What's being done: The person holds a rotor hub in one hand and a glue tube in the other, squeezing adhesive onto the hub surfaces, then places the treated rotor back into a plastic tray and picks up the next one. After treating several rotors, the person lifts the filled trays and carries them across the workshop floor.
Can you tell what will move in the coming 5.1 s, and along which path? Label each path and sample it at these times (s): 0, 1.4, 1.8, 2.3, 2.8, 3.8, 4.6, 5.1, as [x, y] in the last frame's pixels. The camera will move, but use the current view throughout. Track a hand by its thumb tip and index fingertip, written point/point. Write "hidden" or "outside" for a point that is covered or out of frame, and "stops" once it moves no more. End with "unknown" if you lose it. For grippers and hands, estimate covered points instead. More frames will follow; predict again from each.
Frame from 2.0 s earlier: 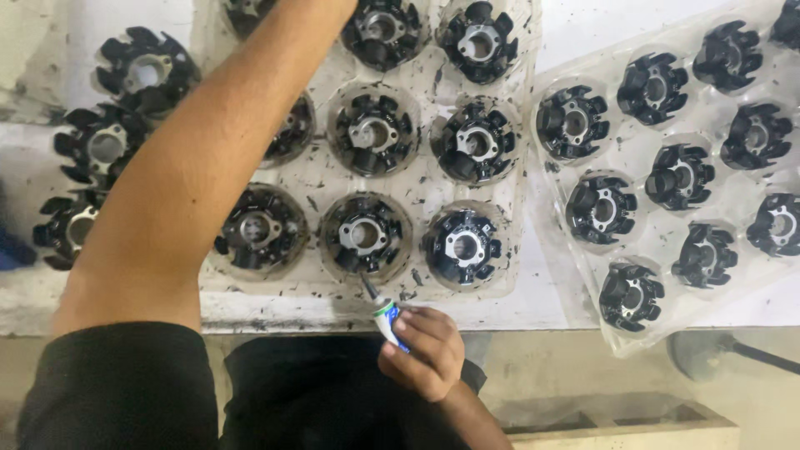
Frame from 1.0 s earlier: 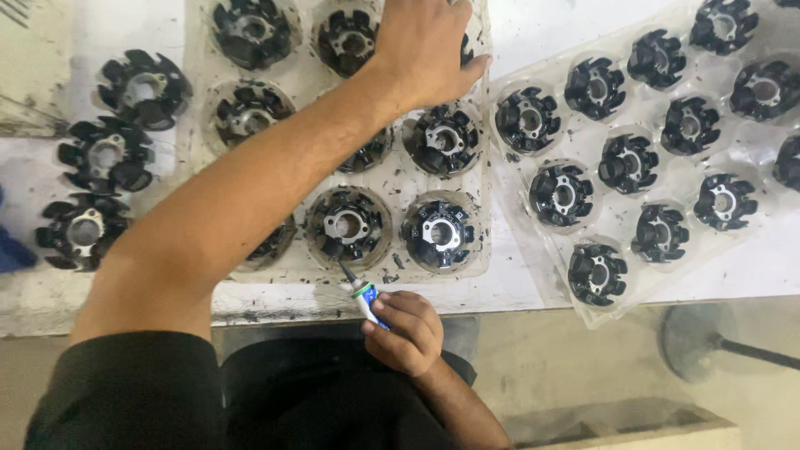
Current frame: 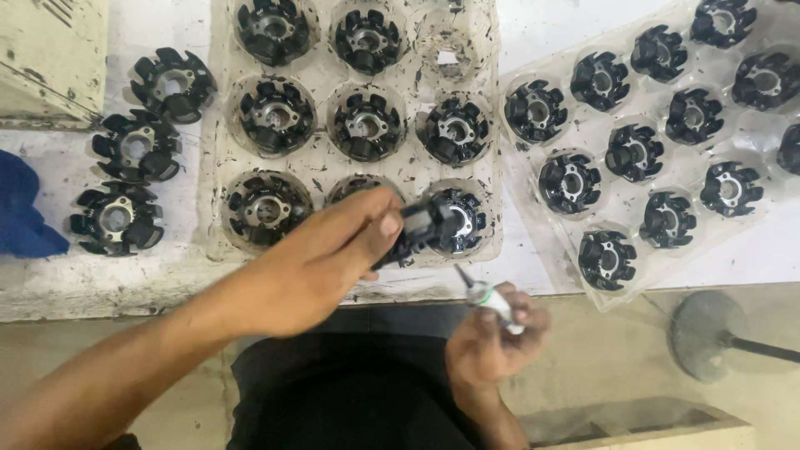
white and blue glue tube: [494, 304] [428, 355] [424, 358] [429, 356] [441, 352] [436, 347] [453, 324] [417, 301]
black rotor hub with metal centre: [415, 230] [314, 309] [313, 314] [304, 315] [308, 306] [343, 296] [416, 125] [448, 50]
left hand: [395, 217]/[389, 246] [287, 327]/[356, 289] [319, 312]/[368, 285] [313, 292]/[367, 274] [296, 289]/[341, 256] [321, 265]/[364, 252] unknown
right hand: [487, 310]/[517, 311] [446, 361]/[461, 375] [441, 369]/[446, 379] [443, 365]/[448, 374] [447, 351]/[467, 374] [438, 357]/[458, 364] [452, 326]/[480, 337] [407, 322]/[424, 321]

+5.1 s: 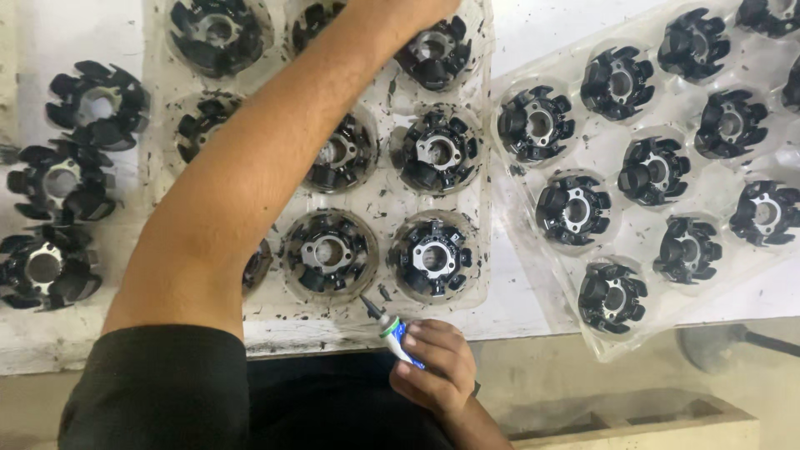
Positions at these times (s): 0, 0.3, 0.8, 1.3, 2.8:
white and blue glue tube: [396, 339] [394, 343] [409, 317] [416, 387] [402, 420]
black rotor hub with metal centre: hidden hidden [345, 243] [295, 370] [297, 387]
right hand: [385, 360]/[402, 365] [388, 361]/[403, 367] [414, 323]/[424, 341] [422, 382]/[445, 413] [425, 422]/outside

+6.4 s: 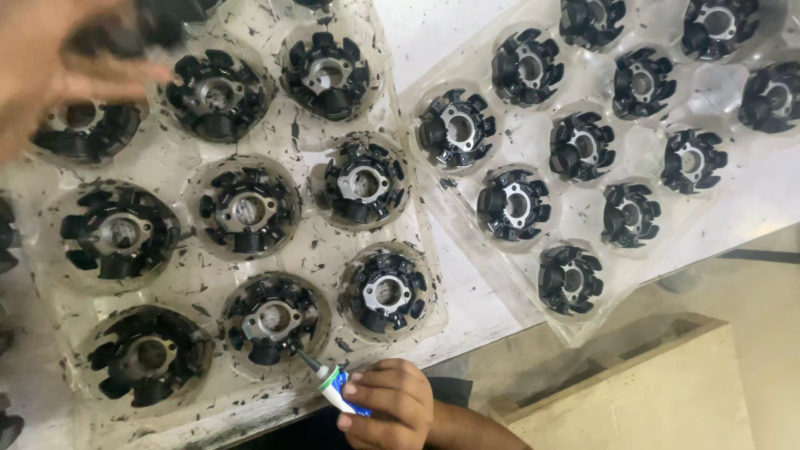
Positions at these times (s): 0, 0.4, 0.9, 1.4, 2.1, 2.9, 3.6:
white and blue glue tube: [338, 389] [333, 386] [401, 400] outside [395, 449] [393, 423] [386, 428]
black rotor hub with metal centre: [140, 21] [261, 448] [240, 445] outside outside [278, 397] [276, 403]
left hand: [161, 52]/[164, 56] [203, 435]/[219, 403] outside/[223, 405] outside/[279, 431] outside/[287, 413] [205, 409]/[265, 345] [203, 406]/[263, 351]
right hand: [340, 413]/[348, 414] [341, 407]/[347, 412] [402, 408]/[437, 417] outside outside [389, 424]/[427, 439] [387, 416]/[414, 442]

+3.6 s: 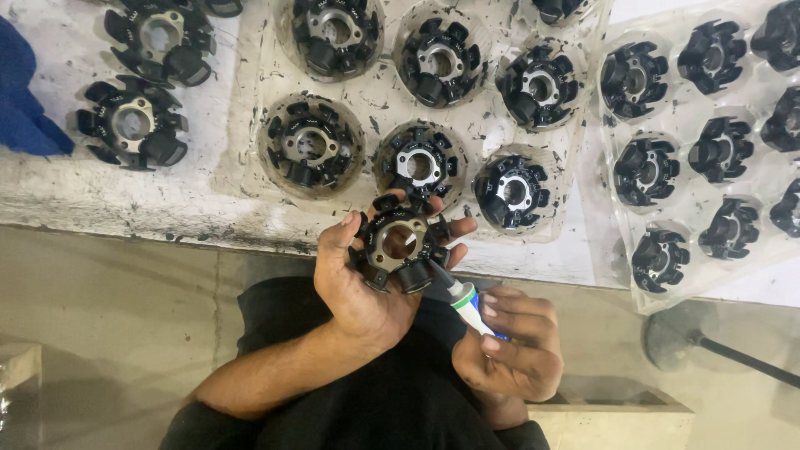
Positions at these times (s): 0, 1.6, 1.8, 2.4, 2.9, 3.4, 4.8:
white and blue glue tube: [471, 310] [431, 303] [427, 297] [452, 263] [476, 256] [469, 324] [458, 326]
black rotor hub with metal centre: hidden hidden hidden hidden [442, 164] [401, 245] [413, 256]
right hand: [475, 302]/[496, 329] [439, 310]/[454, 309] [430, 305]/[446, 301] [448, 272]/[465, 285] [468, 252]/[492, 273] [470, 319]/[501, 346] [473, 329]/[477, 352]

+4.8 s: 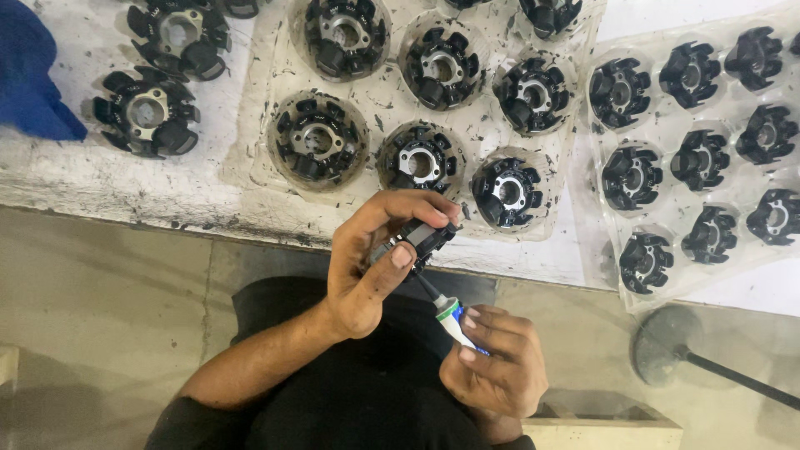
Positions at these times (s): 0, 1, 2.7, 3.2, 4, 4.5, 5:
white and blue glue tube: [454, 323] [469, 323] [434, 292] [433, 285] [447, 247] [459, 296] [454, 316]
black rotor hub with metal centre: hidden hidden hidden hidden [449, 112] [407, 230] [407, 247]
left hand: [404, 251]/[432, 218] [365, 224]/[418, 209] unknown
right hand: [468, 326]/[473, 347] [477, 323]/[490, 351] [425, 308]/[440, 309] [424, 305]/[439, 304] [449, 261]/[461, 267] [452, 295]/[488, 314] [458, 316]/[486, 338]

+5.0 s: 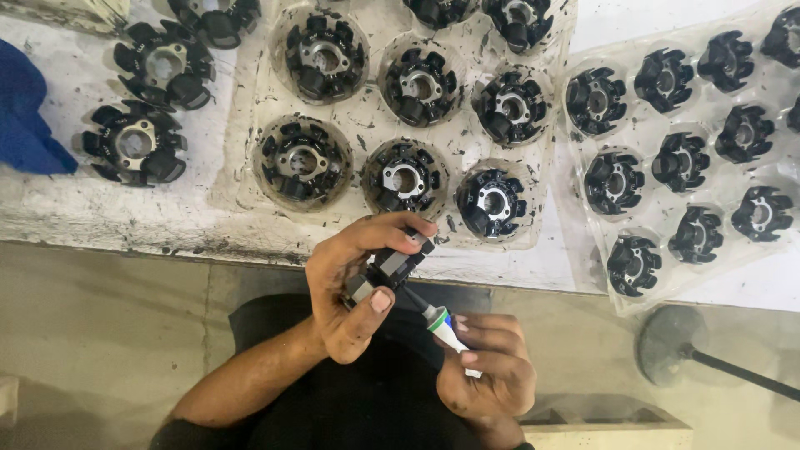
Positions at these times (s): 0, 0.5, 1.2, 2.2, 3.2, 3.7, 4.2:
white and blue glue tube: [445, 330] [440, 329] [452, 328] [461, 332] [449, 274] [397, 324] [411, 303]
black rotor hub with metal centre: [390, 266] [389, 264] [381, 260] [392, 265] [399, 60] hidden hidden
left hand: [386, 291]/[408, 240] [385, 280]/[408, 236] [342, 249]/[381, 215] [352, 245]/[396, 221] outside/[409, 9] unknown
right hand: [449, 329]/[477, 351] [451, 331]/[465, 352] [456, 328]/[482, 351] [460, 326]/[494, 353] [448, 275]/[466, 288] [404, 331]/[410, 331] [403, 322]/[420, 316]

